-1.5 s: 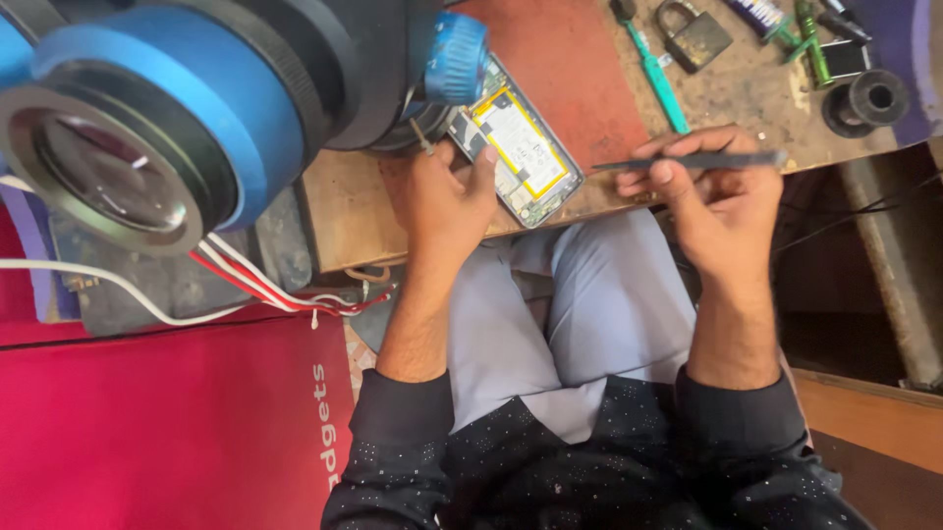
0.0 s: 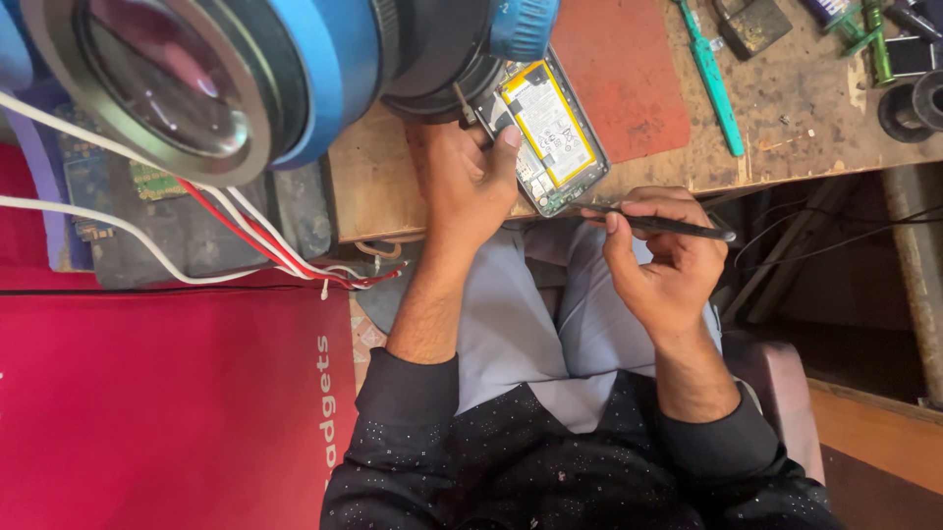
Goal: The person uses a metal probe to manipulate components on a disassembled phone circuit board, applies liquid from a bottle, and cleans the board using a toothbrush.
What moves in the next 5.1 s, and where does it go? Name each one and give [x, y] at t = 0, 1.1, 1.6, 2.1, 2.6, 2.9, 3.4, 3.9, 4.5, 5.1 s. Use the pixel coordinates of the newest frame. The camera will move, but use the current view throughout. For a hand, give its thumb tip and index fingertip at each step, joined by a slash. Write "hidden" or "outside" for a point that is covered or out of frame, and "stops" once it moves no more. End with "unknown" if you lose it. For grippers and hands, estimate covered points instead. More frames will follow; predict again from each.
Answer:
opened phone body with yellow-edged battery: [542, 130] [542, 129] [549, 126] [551, 127] [549, 127] [548, 126] [548, 127] [555, 123] [536, 127] [421, 127]
black metal tweezers: [657, 224] [622, 272] [636, 260] [646, 254] [663, 240] [676, 225] [602, 202] [634, 207] [742, 186] [762, 222]
L-shaped phone circuit board: [526, 158] [527, 156] [537, 146] [539, 148] [536, 149] [536, 149] [537, 153] [546, 133] [647, 112] [673, 128]
small camera module with copper foil: hidden hidden hidden hidden hidden hidden hidden hidden [584, 73] [626, 88]
left hand: [514, 130]/[477, 76] [511, 148]/[501, 74] [512, 157]/[501, 87] [518, 146]/[508, 85] [520, 153]/[496, 77] [517, 154]/[492, 80] [521, 146]/[498, 77] [525, 145]/[513, 96] [494, 132]/[474, 84] [380, 129]/[376, 99]
right hand: [613, 214]/[633, 204] [595, 243]/[615, 250] [610, 231]/[627, 238] [616, 230]/[642, 241] [639, 226]/[655, 223] [653, 213]/[653, 212] [565, 204]/[584, 172] [606, 190]/[614, 173] [697, 171]/[676, 182] [719, 206]/[695, 215]

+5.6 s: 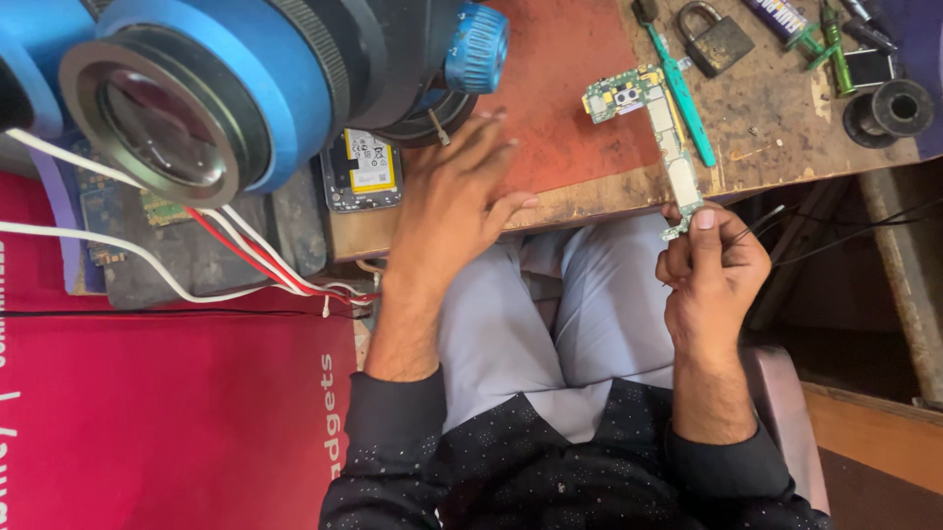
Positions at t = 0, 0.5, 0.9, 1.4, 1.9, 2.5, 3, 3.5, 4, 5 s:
black metal tweezers: [748, 230] [754, 237] [666, 213] [633, 199] [680, 88] [711, 79] [739, 72] stops
L-shaped phone circuit board: [667, 140] [681, 140] [588, 139] [551, 141] [546, 135] [487, 104] [510, 114] [527, 122] [539, 121] [557, 118]
red rubber work mat: [538, 100] [554, 99] [564, 101] [564, 101] [564, 101] [564, 101] [556, 103] [571, 133] [561, 131] [561, 131]
small camera module with copper foil: [626, 97] [639, 95] [544, 104] [519, 100] [528, 95] [521, 68] [564, 81] [574, 80] [592, 92] [584, 94]
left hand: [533, 196]/[507, 141] [559, 198]/[550, 182] [532, 169]/[520, 150] [565, 180]/[519, 145] [563, 201]/[543, 149] [474, 147]/[469, 118] [474, 144]/[477, 113] [496, 167]/[511, 125] [499, 163]/[519, 128] [536, 158]/[539, 132]
right hand: [706, 211]/[679, 219] [717, 221]/[693, 230] [635, 200]/[612, 208] [573, 203]/[607, 197] [680, 114]/[695, 76] [619, 155]/[658, 77] [587, 198]/[580, 159] [615, 208]/[621, 199] [607, 134]/[630, 117] [584, 117]/[593, 107]

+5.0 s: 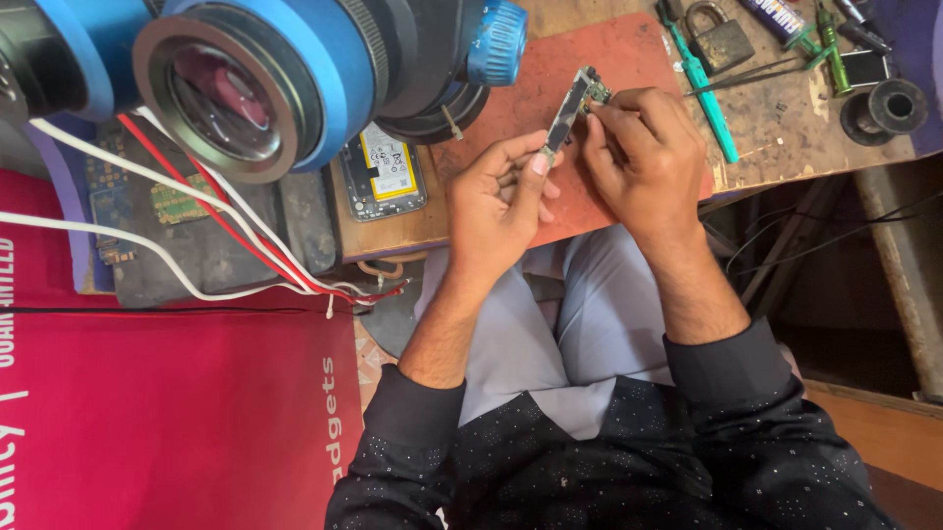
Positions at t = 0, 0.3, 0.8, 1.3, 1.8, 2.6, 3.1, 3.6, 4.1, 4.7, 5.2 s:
L-shaped phone circuit board: [563, 121] [566, 125] [571, 126] [573, 123] [559, 120] [563, 120] [556, 119] [499, 118] [537, 116] [540, 128] [590, 148]
small camera module with copper foil: [591, 97] hidden hidden hidden [580, 109] hidden hidden [551, 125] [455, 147] [354, 170] [354, 170]
left hand: [543, 161]/[545, 135] [548, 162]/[550, 136] [558, 169]/[561, 141] [559, 167]/[561, 140] [548, 162]/[549, 135] [552, 162]/[553, 135] [546, 161]/[545, 133] [485, 142]/[503, 139] [524, 163]/[523, 118] [519, 155]/[520, 126] [543, 173]/[548, 160]
right hand: [591, 120]/[600, 110] [588, 119]/[597, 112] [585, 121]/[596, 120] [587, 122]/[594, 112] [604, 113]/[605, 108] [585, 124]/[588, 110] [592, 119]/[589, 107] [575, 134]/[567, 114] [488, 148]/[475, 93] [589, 94]/[577, 72] [649, 131]/[648, 114]

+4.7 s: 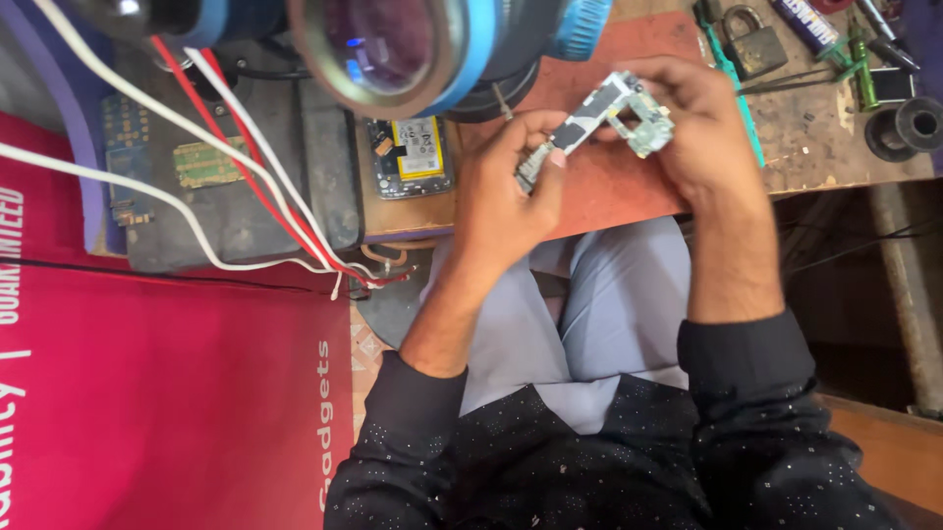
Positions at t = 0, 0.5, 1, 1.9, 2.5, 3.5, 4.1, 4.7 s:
black metal tweezers: [781, 82] [781, 82] [781, 82] [781, 82] [781, 82] [781, 82] [775, 104] [809, 84]
L-shaped phone circuit board: [582, 124] [623, 151] [612, 153] [605, 160] [615, 148] stops
left hand: [557, 150]/[561, 121] [581, 170]/[589, 156] [577, 181]/[590, 160] [577, 187]/[585, 168] [581, 196]/[583, 140] [608, 241]/[592, 163] [579, 183]/[591, 145] [621, 196]/[608, 146]
right hand: [629, 96]/[618, 73] [687, 137]/[688, 120] [660, 154]/[664, 142] [647, 164]/[656, 152] [481, 165]/[456, 145] [845, 111]/[851, 89] [812, 121]/[802, 111] [755, 142]/[762, 105]

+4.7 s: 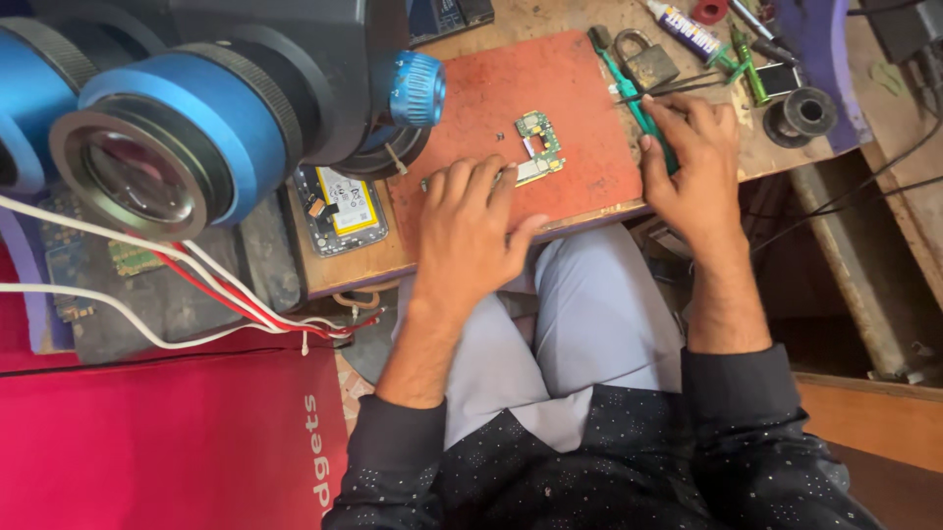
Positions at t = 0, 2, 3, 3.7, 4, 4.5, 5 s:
black metal tweezers: [676, 85] [669, 67] stops
left hand: [532, 214]/[509, 171] [497, 193]/[475, 158] [502, 201]/[476, 162] [493, 196]/[468, 159] [504, 206]/[479, 167] [530, 205]/[502, 171] [534, 204]/[510, 169]
right hand: [649, 142]/[646, 109] outside outside outside outside unknown

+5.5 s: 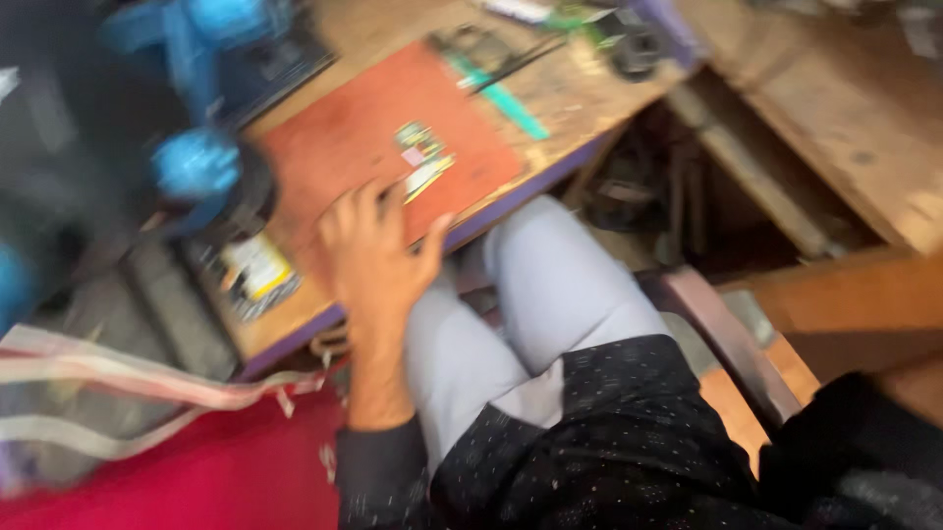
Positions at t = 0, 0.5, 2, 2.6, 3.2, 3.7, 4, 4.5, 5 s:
L-shaped phone circuit board: [421, 177] [383, 213] [367, 229] [362, 242] [352, 249] stops
dirty white needle-tip bottle: hidden [518, 193] [492, 227] [487, 241] [427, 289] [391, 303] [378, 298] [378, 304] [387, 307]
left hand: [447, 217]/[400, 183] [388, 229]/[382, 209] [370, 249]/[361, 231] [328, 272]/[316, 242] [316, 315]/[305, 281] [296, 311]/[288, 283] [296, 309]/[289, 286] [298, 307]/[290, 287] [296, 309]/[293, 292]
right hand: [908, 152]/outside [504, 199]/[519, 167] [481, 236]/[492, 208] [474, 250]/[487, 218] [419, 305]/[423, 265] [390, 319]/[387, 279] [377, 315]/[373, 275] [376, 320]/[371, 281] [384, 321]/[380, 284]

